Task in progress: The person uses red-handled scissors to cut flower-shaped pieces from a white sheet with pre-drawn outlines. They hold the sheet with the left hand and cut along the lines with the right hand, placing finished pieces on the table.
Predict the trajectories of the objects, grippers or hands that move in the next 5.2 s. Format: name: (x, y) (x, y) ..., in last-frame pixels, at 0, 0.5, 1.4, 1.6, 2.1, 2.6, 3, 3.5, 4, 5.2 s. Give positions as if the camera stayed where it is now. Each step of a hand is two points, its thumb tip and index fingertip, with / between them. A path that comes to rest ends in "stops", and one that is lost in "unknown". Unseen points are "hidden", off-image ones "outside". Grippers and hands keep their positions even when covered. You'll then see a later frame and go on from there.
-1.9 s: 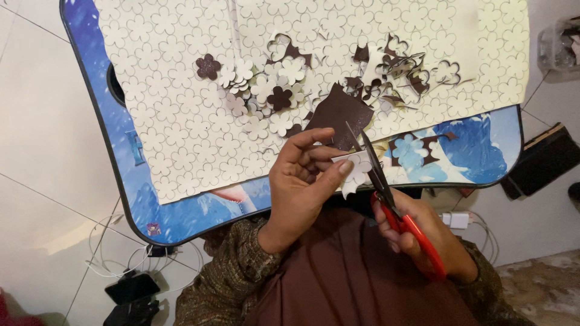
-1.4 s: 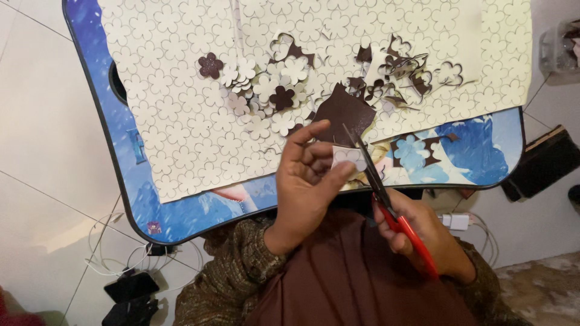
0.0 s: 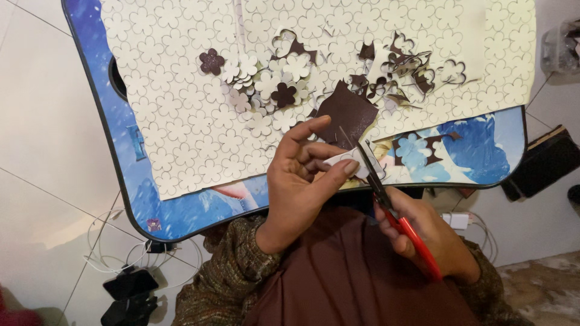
small white flower cutout: (349, 164) (353, 160) (369, 168) (373, 168) (370, 168) (371, 176) (366, 173) (354, 169) (353, 161) (352, 161)
left hand: (347, 165)/(324, 121) (342, 160)/(321, 118) (369, 179)/(363, 154) (373, 182)/(366, 161) (367, 174)/(359, 154) (371, 182)/(364, 154) (363, 178)/(354, 147) (348, 167)/(338, 135) (355, 167)/(335, 127) (347, 171)/(326, 128)
right hand: (403, 236)/(381, 221) (400, 242)/(387, 226) (415, 232)/(368, 204) (411, 233)/(365, 196) (401, 230)/(364, 198) (416, 236)/(366, 189) (413, 234)/(371, 207) (407, 233)/(380, 221) (403, 230)/(374, 211) (400, 239)/(381, 221)

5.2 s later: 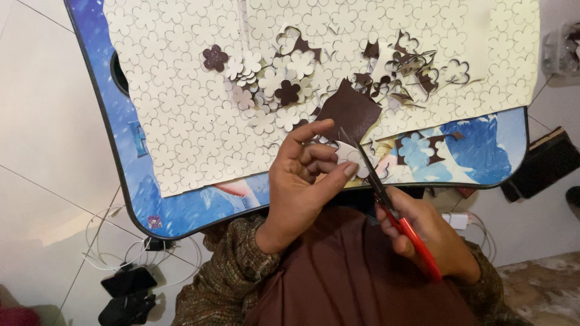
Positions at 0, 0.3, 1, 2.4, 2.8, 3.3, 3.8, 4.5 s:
small white flower cutout: (354, 160) (353, 160) (354, 159) (371, 172) (370, 170) (358, 166) (353, 160) (364, 166)
left hand: (349, 170)/(329, 126) (343, 165)/(323, 122) (347, 165)/(330, 128) (368, 181)/(371, 159) (367, 178)/(365, 157) (355, 172)/(346, 141) (346, 164)/(334, 130) (366, 179)/(354, 132)
right hand: (401, 239)/(382, 220) (399, 242)/(384, 224) (402, 237)/(376, 215) (415, 234)/(368, 188) (411, 231)/(369, 196) (407, 233)/(375, 212) (403, 233)/(380, 219) (406, 234)/(371, 197)

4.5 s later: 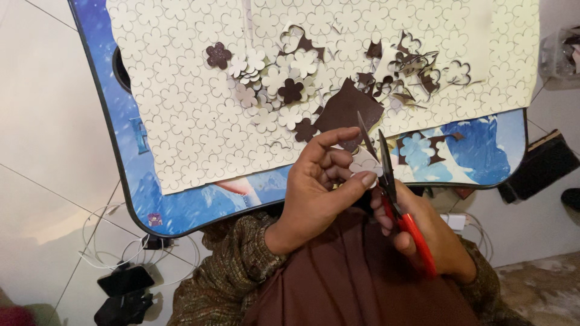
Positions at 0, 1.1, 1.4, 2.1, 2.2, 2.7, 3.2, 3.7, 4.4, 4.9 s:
red-handled scissors: (391, 196) (379, 199) (379, 197) (384, 195) (385, 194) (384, 192) (385, 189) (393, 196) (383, 195) (383, 195)
small white flower cutout: (365, 166) (352, 164) (354, 163) (364, 167) (366, 167) (369, 166) (370, 161) (378, 174) (367, 174) (365, 173)
left hand: (367, 179)/(355, 132) (341, 160)/(319, 117) (346, 164)/(327, 123) (358, 174)/(351, 163) (361, 176)/(353, 165) (369, 178)/(361, 168) (364, 169)/(354, 150) (373, 182)/(365, 155) (359, 176)/(349, 146) (357, 175)/(346, 144)
right hand: (407, 234)/(371, 197) (392, 241)/(380, 221) (393, 236)/(375, 215) (403, 235)/(368, 200) (402, 232)/(369, 204) (397, 232)/(361, 184) (400, 228)/(367, 203) (416, 235)/(363, 180) (405, 234)/(361, 190) (407, 236)/(364, 188)

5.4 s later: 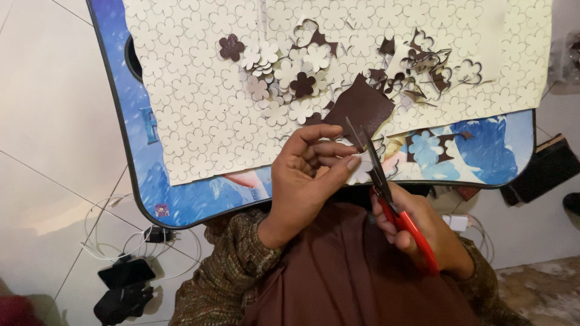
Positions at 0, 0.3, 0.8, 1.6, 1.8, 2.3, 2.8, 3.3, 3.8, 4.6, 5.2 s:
red-handled scissors: (384, 192) (384, 191) (388, 194) (385, 192) (388, 190) (390, 193) (385, 193) (383, 192) (386, 189) (394, 189) (397, 192)
small white flower cutout: (361, 167) (355, 162) (362, 170) (357, 159) (361, 154) (368, 162) (361, 163) (361, 164) (368, 166) (383, 166) (386, 174)
left hand: (349, 163)/(338, 132) (351, 159)/(331, 121) (368, 176)/(352, 130) (354, 164)/(327, 112) (353, 163)/(320, 110) (362, 171)/(340, 116) (353, 168)/(328, 112) (358, 166)/(335, 114) (365, 172)/(358, 151) (370, 176)/(368, 168) (377, 180)/(376, 162)
right hand: (409, 234)/(375, 213) (401, 233)/(375, 212) (402, 236)/(369, 183) (402, 234)/(379, 210) (403, 232)/(378, 207) (406, 235)/(374, 192) (402, 238)/(381, 212) (396, 234)/(375, 207) (410, 234)/(368, 202) (412, 230)/(373, 195) (416, 235)/(375, 189)

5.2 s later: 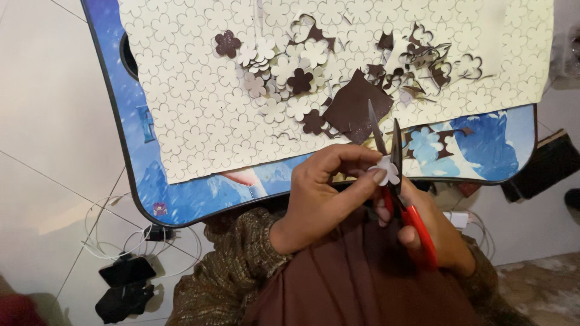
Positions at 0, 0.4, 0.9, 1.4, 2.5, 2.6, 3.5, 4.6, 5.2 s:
red-handled scissors: (396, 188) (395, 188) (389, 187) (386, 187) (410, 152) (412, 152) (410, 155) (401, 165) (391, 184)
small white flower cutout: (385, 170) (384, 173) (373, 171) (364, 168) (341, 126) (341, 126) (314, 101) (290, 87) (290, 87)
brown-backed sheet piece with flower outlines: (358, 106) (358, 106) (358, 106) (358, 106) (358, 106) (358, 106) (358, 106) (325, 96) (332, 95)
left hand: (377, 176)/(375, 158) (376, 177)/(375, 159) (363, 169)/(363, 150) (355, 164)/(353, 143) (331, 139)/(311, 100) (328, 135)/(308, 96) (306, 112)/(288, 84) (324, 113)/(310, 88) (322, 121)/(281, 89)
right hand: (416, 231)/(374, 186) (420, 232)/(373, 187) (410, 230)/(373, 199) (408, 229)/(377, 207) (455, 175)/(396, 186) (456, 173)/(395, 183) (452, 174)/(394, 186) (430, 201)/(384, 188) (410, 221)/(373, 199)

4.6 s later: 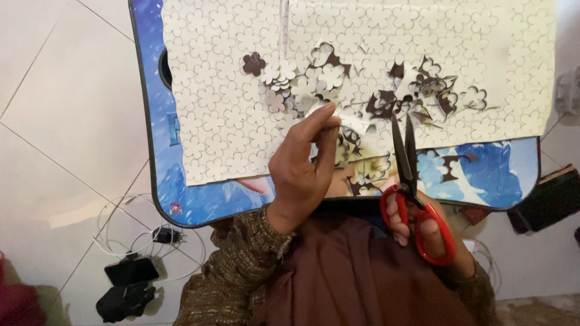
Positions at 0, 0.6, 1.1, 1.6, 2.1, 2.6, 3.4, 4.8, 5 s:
red-handled scissors: (409, 187) (397, 205) (394, 199) (390, 201) (396, 203) (392, 200) (412, 194) (401, 200) (401, 200)
brown-backed sheet piece with flower outlines: (340, 118) (346, 117) (373, 140) (367, 140) (383, 160) (374, 160) (364, 165) (380, 181) (378, 181)
left hand: (338, 133)/(326, 109) (335, 140)/(299, 108) (358, 163)/(353, 133) (363, 169)/(349, 131) (372, 184)/(365, 146) (370, 184)/(361, 142) (371, 182)/(372, 149) (375, 191)/(387, 173) (372, 192)/(383, 178)
right hand: (435, 225)/(390, 209) (414, 242)/(379, 219) (407, 237)/(376, 212) (401, 242)/(382, 224) (405, 244)/(379, 216) (395, 239)/(385, 225) (416, 225)/(389, 210) (409, 242)/(382, 206) (411, 243)/(387, 214)

